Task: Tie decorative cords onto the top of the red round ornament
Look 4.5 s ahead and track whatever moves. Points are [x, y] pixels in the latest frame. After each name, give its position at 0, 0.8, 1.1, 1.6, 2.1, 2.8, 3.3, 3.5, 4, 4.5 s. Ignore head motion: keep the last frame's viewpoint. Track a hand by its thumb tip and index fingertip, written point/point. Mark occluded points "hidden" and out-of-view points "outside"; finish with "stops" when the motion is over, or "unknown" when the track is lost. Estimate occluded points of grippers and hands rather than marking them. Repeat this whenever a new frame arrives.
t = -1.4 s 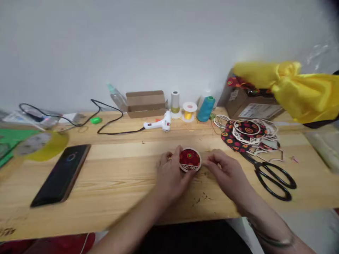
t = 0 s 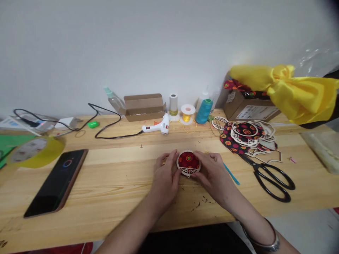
teal tassel with yellow loop: [231, 174] [231, 174] [220, 158] [226, 152] [241, 161] [185, 173] [186, 174] [185, 174] [187, 173] [215, 169]
left hand: [178, 168]/[179, 151] [178, 168]/[178, 150] [176, 166]/[175, 150] [173, 165]/[169, 149] [174, 166]/[170, 150] [184, 171]/[188, 171] [184, 172]/[186, 171] [184, 172]/[186, 172] [182, 171]/[186, 172] [171, 161]/[170, 155]
right hand: [194, 173]/[191, 154] [193, 173]/[190, 154] [220, 160]/[218, 154] [226, 154]/[225, 158] [241, 155]/[238, 159] [190, 181]/[187, 183] [188, 174]/[187, 181] [189, 175]/[185, 176] [190, 173]/[187, 180] [213, 162]/[211, 167]

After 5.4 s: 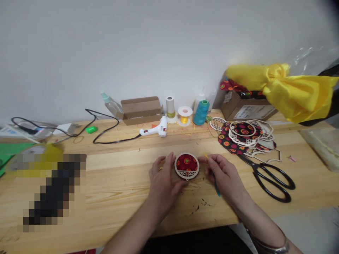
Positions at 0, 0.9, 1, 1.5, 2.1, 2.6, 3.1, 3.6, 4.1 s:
teal tassel with yellow loop: [216, 183] [200, 163] [200, 163] [199, 164] [207, 160] [206, 158] [214, 161] stops
left hand: [184, 179]/[175, 154] [182, 174]/[177, 154] [183, 175]/[177, 155] [183, 175]/[176, 154] [184, 175]/[175, 155] [176, 170]/[176, 155] [177, 172]/[178, 155] [178, 173]/[177, 156] [173, 172]/[173, 154]
right hand: [208, 158]/[202, 160] [205, 166]/[198, 164] [205, 167]/[199, 166] [203, 167]/[198, 165] [210, 164]/[205, 159] [207, 164]/[203, 157] [195, 174]/[192, 158] [196, 173]/[192, 158] [202, 174]/[203, 181]

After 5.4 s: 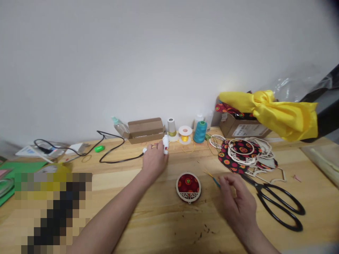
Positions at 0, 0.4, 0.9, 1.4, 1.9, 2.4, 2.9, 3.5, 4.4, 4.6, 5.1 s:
teal tassel with yellow loop: [217, 183] [217, 183] [212, 167] [204, 172] [210, 179] stops
white hot glue gun: [162, 146] [160, 152] [157, 154] stops
teal thread spool: [200, 132] [200, 132] [200, 132] [200, 132] [199, 131] [201, 131] [197, 130] [185, 128] stops
left hand: [166, 153]/[163, 143] [162, 159]/[161, 149] [181, 181]/[181, 167] [178, 171]/[178, 159] [178, 172]/[178, 161] [178, 173]/[179, 161] [176, 170]/[176, 160] [171, 168]/[173, 159] [173, 170]/[174, 159] stops
right hand: [222, 182]/[219, 182] [217, 183]/[219, 183] [214, 170]/[217, 176] [211, 169]/[207, 173] [199, 137]/[207, 126] [202, 132]/[207, 132] [201, 131]/[205, 131] [203, 134]/[209, 139] [204, 166]/[204, 169] [200, 159]/[202, 164] [188, 149]/[188, 151]

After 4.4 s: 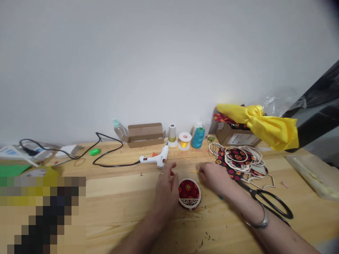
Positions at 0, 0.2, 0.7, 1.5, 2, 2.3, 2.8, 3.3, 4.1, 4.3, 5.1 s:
small green cord bundle: [211, 139] [211, 139] [211, 139] [211, 139] [211, 139] [211, 139] [211, 139] [211, 139] [209, 139] [207, 142] [191, 165]
left hand: [175, 175]/[175, 164] [176, 176]/[176, 165] [176, 176]/[176, 165] [176, 176]/[177, 165] [176, 176]/[177, 166] [176, 176]/[177, 166] [176, 176]/[177, 166] [176, 176]/[178, 166] [178, 176]/[178, 166] [178, 176]/[178, 166] [187, 179]/[191, 175]
right hand: [204, 172]/[203, 175] [200, 165]/[201, 169] [188, 155]/[188, 156] [187, 141]/[186, 144] [177, 131]/[174, 124] [172, 130]/[171, 127] [173, 126]/[173, 121] [172, 129]/[172, 122] [207, 140]/[209, 136] [209, 140]/[212, 139] [195, 163]/[188, 156]

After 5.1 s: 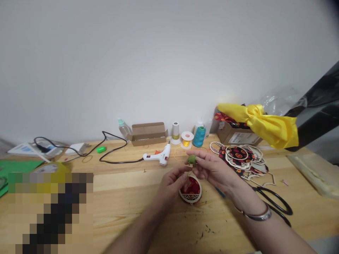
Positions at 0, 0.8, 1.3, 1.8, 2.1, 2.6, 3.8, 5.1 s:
small green cord bundle: [192, 160] [306, 155] [284, 156] [207, 186] [214, 176] hidden hidden hidden
left hand: [189, 174]/[192, 171] [178, 167]/[177, 173] [147, 153]/[148, 158] [207, 207]/[206, 183] [199, 191]/[201, 203] [151, 169]/[151, 177] [181, 166]/[184, 171] [187, 161]/[188, 170]
right hand: [196, 159]/[189, 153] [297, 151]/[304, 151] [279, 152]/[281, 153] [206, 184]/[200, 188] [207, 177]/[204, 178] [211, 176]/[212, 186] [193, 162]/[184, 152] [190, 160]/[182, 159]

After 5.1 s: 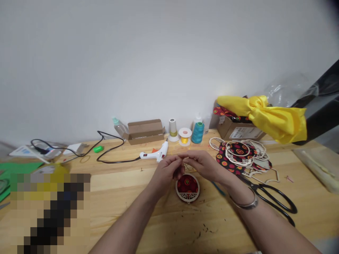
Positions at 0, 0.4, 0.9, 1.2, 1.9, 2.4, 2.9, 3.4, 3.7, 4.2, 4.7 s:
left hand: [183, 160]/[184, 169] [183, 160]/[184, 168] [182, 160]/[185, 164] [182, 158]/[183, 164] [166, 149]/[169, 142] [173, 153]/[182, 151] [179, 157]/[185, 159] [180, 159]/[185, 162] [181, 158]/[184, 162] [181, 157]/[182, 161] [179, 156]/[184, 154]
right hand: [185, 158]/[177, 157] [193, 149]/[192, 154] [205, 139]/[204, 144] [208, 131]/[207, 137] [188, 124]/[188, 133] [175, 132]/[177, 139] [182, 127]/[184, 134] [185, 125]/[187, 132] [186, 124]/[189, 131] [193, 125]/[198, 132] [195, 129]/[198, 136]

